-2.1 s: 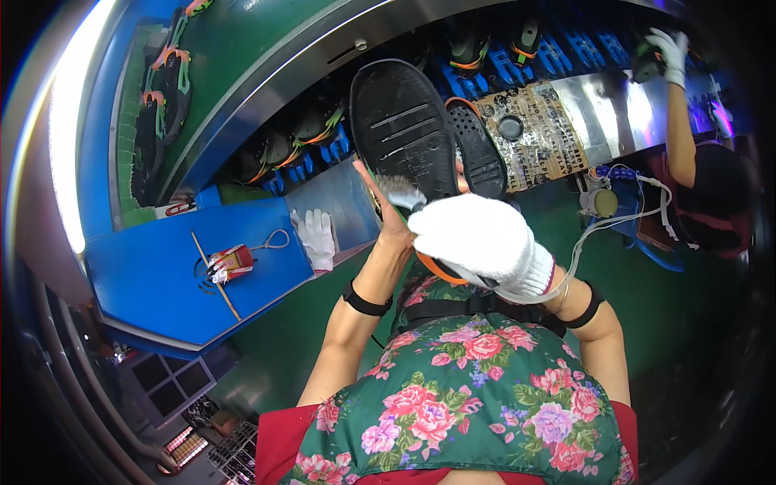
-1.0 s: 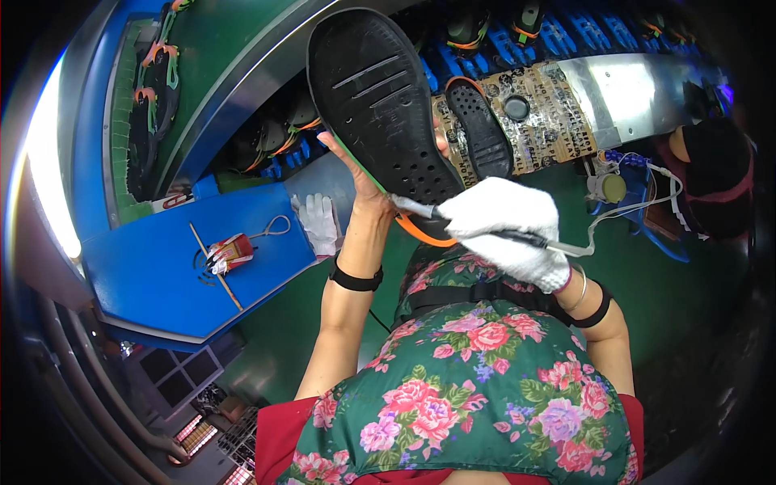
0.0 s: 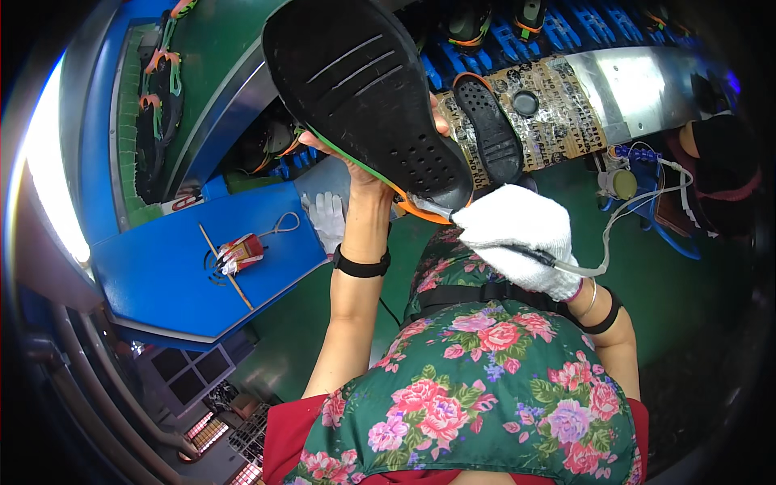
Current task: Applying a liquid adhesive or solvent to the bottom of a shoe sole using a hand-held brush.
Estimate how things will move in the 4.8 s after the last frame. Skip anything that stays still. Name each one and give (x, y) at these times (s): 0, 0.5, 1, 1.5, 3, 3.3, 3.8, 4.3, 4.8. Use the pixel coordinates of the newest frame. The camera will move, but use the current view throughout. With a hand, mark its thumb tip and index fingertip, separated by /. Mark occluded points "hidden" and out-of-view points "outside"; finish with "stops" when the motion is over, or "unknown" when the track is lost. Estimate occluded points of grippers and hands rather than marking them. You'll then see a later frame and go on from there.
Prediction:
glue brush with feed tube: (449, 215) (453, 213) (472, 199) (457, 235) (492, 164) (514, 112) (490, 123) (480, 120) (465, 148)
black sole with orange-green trim: (370, 107) (384, 102) (391, 96) (435, 107) (462, 135) (483, 136) (488, 144) (465, 121) (432, 98)
left hand: (283, 152)/(406, 74) (295, 135)/(413, 67) (300, 120)/(424, 60) (308, 94)/(445, 43) (388, 149)/(453, 134) (412, 146)/(490, 125) (439, 153)/(504, 146) (414, 134)/(488, 123) (380, 117)/(475, 78)
right hand: (477, 245)/(468, 235) (472, 254)/(464, 245) (495, 226)/(493, 224) (489, 258)/(480, 250) (510, 201)/(506, 189) (534, 166)/(532, 149) (521, 178)/(506, 146) (502, 184)/(484, 165) (489, 192)/(480, 178)

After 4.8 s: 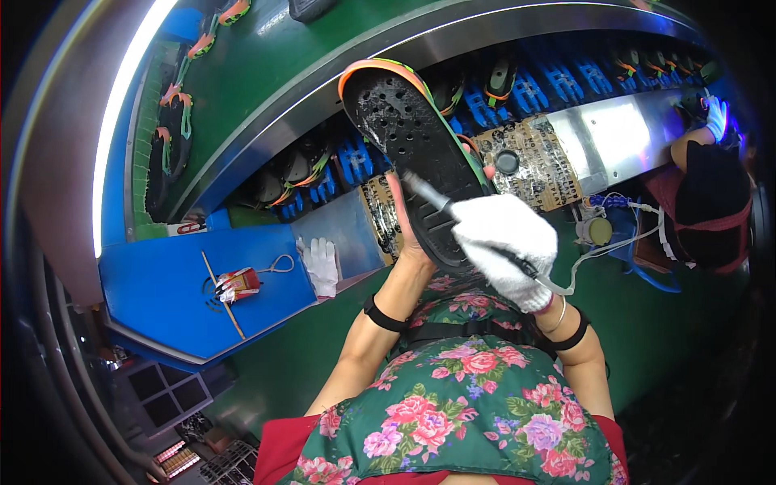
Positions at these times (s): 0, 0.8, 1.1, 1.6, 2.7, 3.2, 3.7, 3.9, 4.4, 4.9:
glue brush with feed tube: (446, 205) (434, 241) (434, 255) (445, 247) (450, 164) (452, 227) (505, 233) (530, 226) (566, 203) (573, 181)
black sole with orange-green trim: (422, 160) (401, 148) (406, 152) (436, 160) (439, 198) (194, 150) hidden hidden hidden hidden
left hand: (378, 174)/(459, 143) (359, 164)/(434, 125) (355, 167)/(434, 126) (364, 161)/(465, 146) (396, 199)/(454, 192) (175, 177)/(202, 132) (480, 18)/(480, 2) (601, 15)/outside (637, 14)/outside unknown
right hand: (465, 241)/(457, 230) (456, 267)/(450, 260) (457, 285)/(444, 279) (468, 270)/(466, 264) (471, 192)/(466, 182) (469, 235)/(464, 220) (518, 236)/(512, 222) (542, 233)/(540, 220) (574, 211)/(573, 201) (579, 191)/(577, 183)

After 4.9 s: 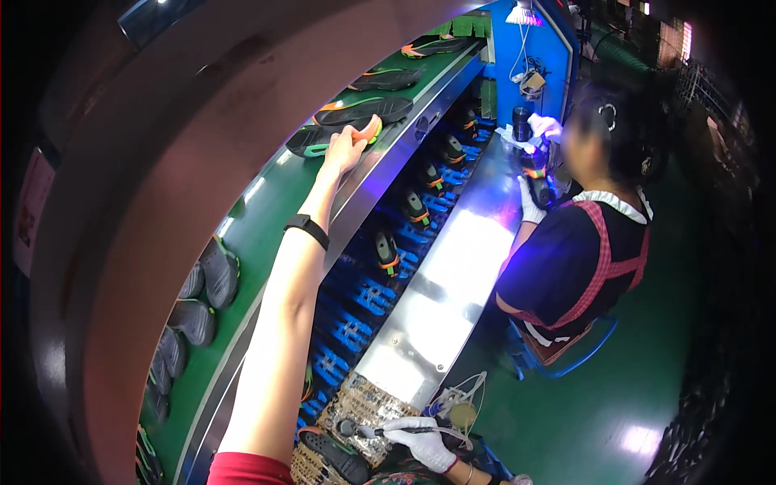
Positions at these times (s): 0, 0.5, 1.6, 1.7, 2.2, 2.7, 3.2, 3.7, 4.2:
glue brush with feed tube: (380, 432) (370, 425) (354, 466) (354, 467) (364, 455) (367, 451) (352, 474) (349, 471) (335, 464)
black sole with orange-green trim: hidden hidden (203, 357) (199, 354) (257, 255) (234, 288) (214, 321) (197, 352) (186, 453)
black shoe sole: hidden hidden (213, 318) (213, 318) (276, 227) (253, 261) (234, 292) (219, 321) (219, 321)
black shoe sole: hidden hidden (236, 283) (236, 283) (299, 204) (277, 235) (257, 265) (240, 293) (240, 293)
left hand: (365, 141)/(358, 132) (302, 168)/(288, 137) (225, 377)/(201, 353) (224, 372)/(208, 348) (284, 269)/(280, 249) (253, 283)/(242, 239) (166, 388)/(162, 373) (205, 361)/(197, 334) (165, 482)/(153, 474)
right hand: (390, 435)/(386, 429) (382, 429)/(378, 421) (364, 465)/(358, 458) (364, 466)/(358, 459) (374, 455)/(370, 447) (378, 450)/(372, 442) (361, 470)/(356, 464) (359, 468)/(353, 460) (343, 460)/(337, 453)

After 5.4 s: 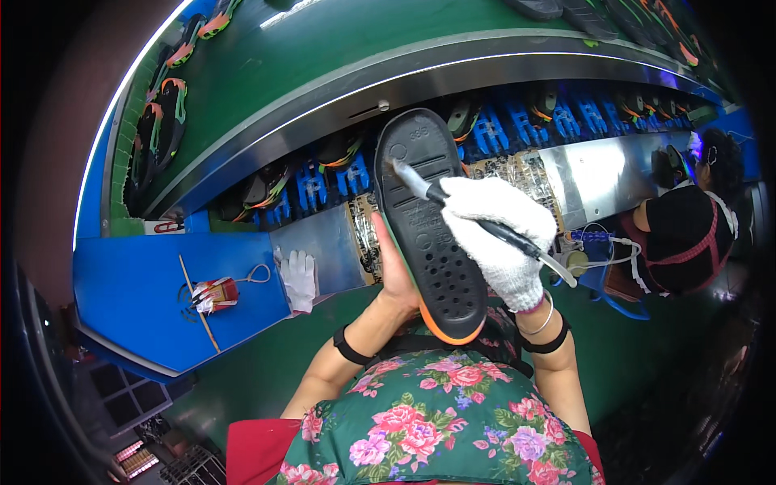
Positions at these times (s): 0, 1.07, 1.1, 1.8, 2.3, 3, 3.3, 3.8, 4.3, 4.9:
glue brush with feed tube: (435, 194) (440, 193) (439, 191) (428, 215) (411, 265) (419, 274) (422, 278) (422, 277) (431, 274) (438, 270)
black sole with orange-green trim: (430, 224) (432, 227) (431, 226) (414, 219) (401, 212) (385, 201) (376, 194) (369, 183) (367, 170) (383, 170)
left hand: (363, 215)/(435, 191) (383, 229)/(439, 206) (382, 229)/(442, 206) (369, 221)/(430, 205) (346, 217)/(433, 207) (329, 208)/(425, 211) (327, 212)/(414, 202) (340, 200)/(412, 194) (349, 186)/(414, 181) (344, 183)/(421, 173)
right hand: (454, 219)/(454, 204) (459, 256)/(449, 239) (457, 258)/(446, 240) (453, 262)/(436, 242) (439, 294)/(424, 282) (443, 306)/(432, 298) (441, 309)/(435, 299) (446, 305)/(439, 295) (450, 300)/(449, 292) (452, 302)/(451, 295)

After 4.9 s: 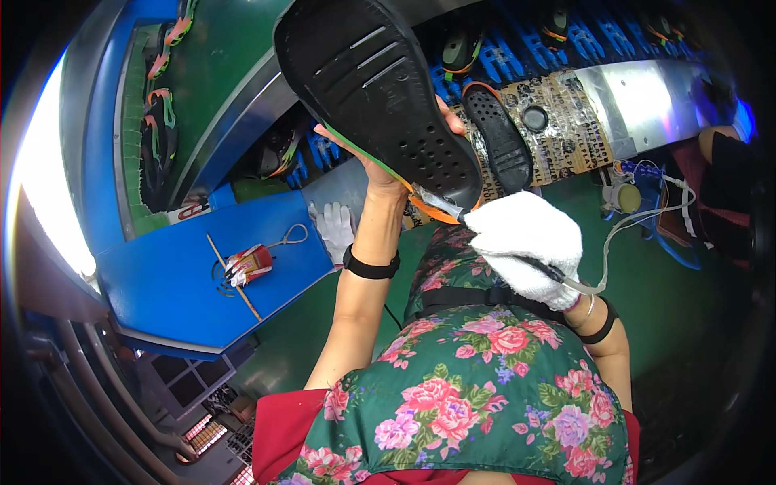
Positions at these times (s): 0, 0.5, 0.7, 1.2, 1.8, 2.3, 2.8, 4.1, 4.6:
glue brush with feed tube: (461, 215) (481, 212) (478, 212) (471, 215) (475, 213) (511, 189) (569, 179) (585, 186) (492, 184)
black sole with orange-green trim: (382, 107) (377, 95) (382, 85) (430, 72) (426, 65) (463, 73) (525, 79) (543, 64) (417, 80)
left hand: (338, 130)/(430, 102) (355, 115)/(442, 102) (364, 113)/(452, 102) (345, 90)/(470, 91) (350, 78)/(475, 71) (362, 41)/(486, 50) (456, 39)/(506, 36) outside (342, 92)/(474, 61)
right hand: (481, 252)/(478, 244) (503, 243)/(505, 240) (496, 255)/(495, 251) (488, 263)/(476, 253) (502, 253)/(497, 243) (530, 216)/(530, 203) (597, 170)/(570, 151) (611, 195)/(591, 167) (516, 208)/(498, 179)

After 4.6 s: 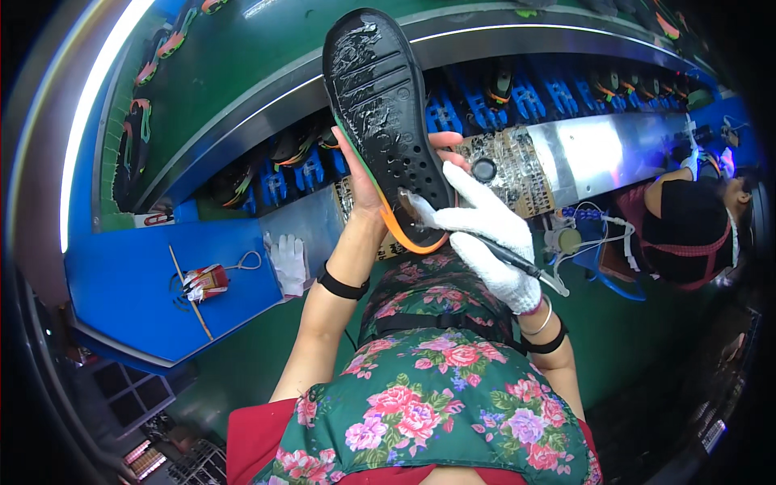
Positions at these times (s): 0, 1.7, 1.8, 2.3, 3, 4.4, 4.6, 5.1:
glue brush with feed tube: (441, 222) (435, 245) (434, 248) (472, 206) (476, 203) (441, 184) (429, 215) (420, 237)
black sole with orange-green trim: (388, 131) (486, 191) (487, 190) (439, 168) (441, 175) (411, 149) (407, 145) (395, 133)
left hand: (324, 132)/(438, 120) (453, 141)/(477, 180) (458, 142)/(477, 182) (406, 147)/(464, 159) (389, 198)/(442, 180) (366, 161)/(444, 135) (368, 155)/(445, 130) (349, 146)/(440, 122)
right hand: (461, 242)/(447, 218) (452, 282)/(438, 272) (450, 276)/(438, 268) (490, 223)/(489, 203) (490, 233)/(490, 219) (453, 227)/(447, 211) (448, 242)/(449, 228) (435, 271)/(432, 259)

